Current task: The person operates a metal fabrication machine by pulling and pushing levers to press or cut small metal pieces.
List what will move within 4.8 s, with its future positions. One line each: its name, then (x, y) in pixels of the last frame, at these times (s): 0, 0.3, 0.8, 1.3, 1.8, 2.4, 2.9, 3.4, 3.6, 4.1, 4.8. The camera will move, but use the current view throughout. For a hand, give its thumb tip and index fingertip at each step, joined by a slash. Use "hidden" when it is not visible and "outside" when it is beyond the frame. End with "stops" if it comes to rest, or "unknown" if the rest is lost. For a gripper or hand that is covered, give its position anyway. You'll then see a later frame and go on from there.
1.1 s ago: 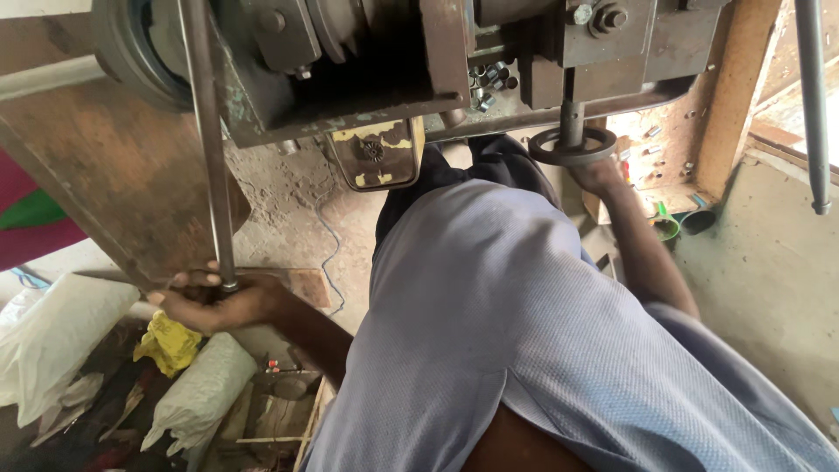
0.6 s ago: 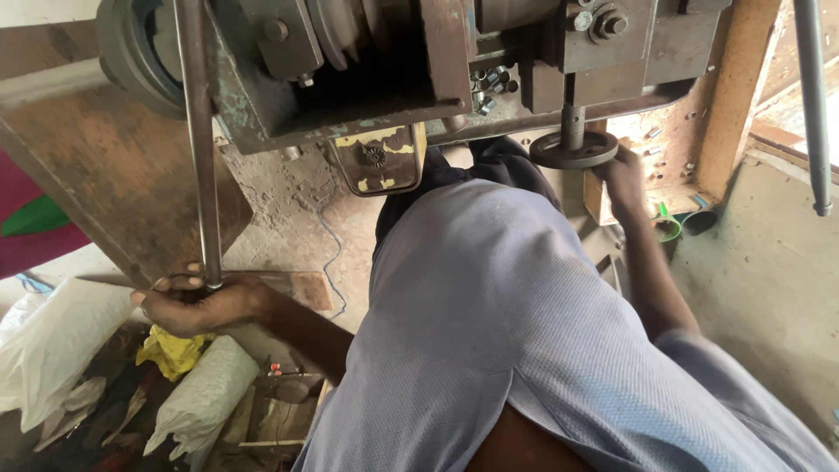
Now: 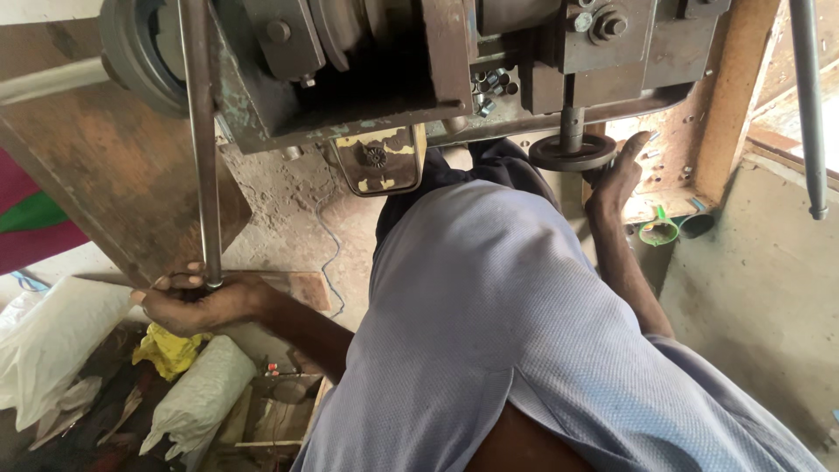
long steel lever: (203, 138) (205, 139) (204, 135) (208, 139) (204, 136) (222, 139) (225, 136) (198, 128) (196, 127) (205, 130) (200, 133)
left hand: (144, 307)/(176, 282) (139, 314)/(179, 290) (161, 286)/(154, 281) (186, 279)/(142, 303) (161, 282)/(120, 287) (208, 280)/(177, 301) (206, 280)/(174, 300) (162, 294)/(121, 300) (170, 277)/(134, 298) (176, 273)/(139, 296) (163, 289)/(123, 293)
right hand: (650, 140)/(593, 148) (651, 136)/(596, 149) (539, 165)/(535, 169) (548, 160)/(540, 161) (587, 166)/(575, 156) (570, 160)/(573, 147) (540, 158)/(532, 152) (585, 170)/(573, 168) (549, 161)/(555, 150) (647, 143)/(594, 152) (647, 133)/(586, 142)

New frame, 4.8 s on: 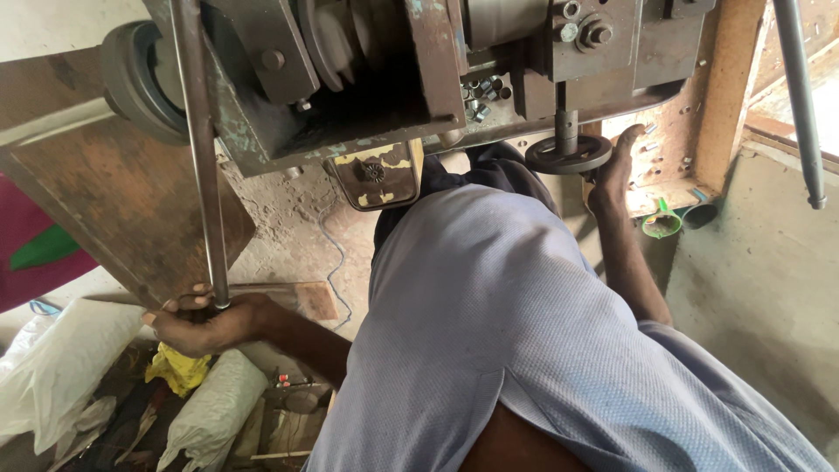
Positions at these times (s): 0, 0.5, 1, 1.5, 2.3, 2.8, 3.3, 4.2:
long steel lever: (203, 149) (205, 152) (220, 158) (200, 154) (208, 151) (209, 149) (222, 151) (208, 150)
left hand: (173, 303)/(135, 309) (178, 296)/(132, 319) (207, 288)/(161, 325) (181, 291)/(139, 319) (145, 327)/(176, 302) (171, 302)/(133, 307) (210, 285)/(170, 317) (171, 291)/(135, 303)
right hand: (645, 129)/(584, 140) (580, 166)/(573, 167) (558, 158)/(561, 146) (561, 164)/(556, 153) (650, 132)/(589, 140) (540, 158)/(540, 160) (560, 158)/(554, 151) (623, 148)/(582, 152)

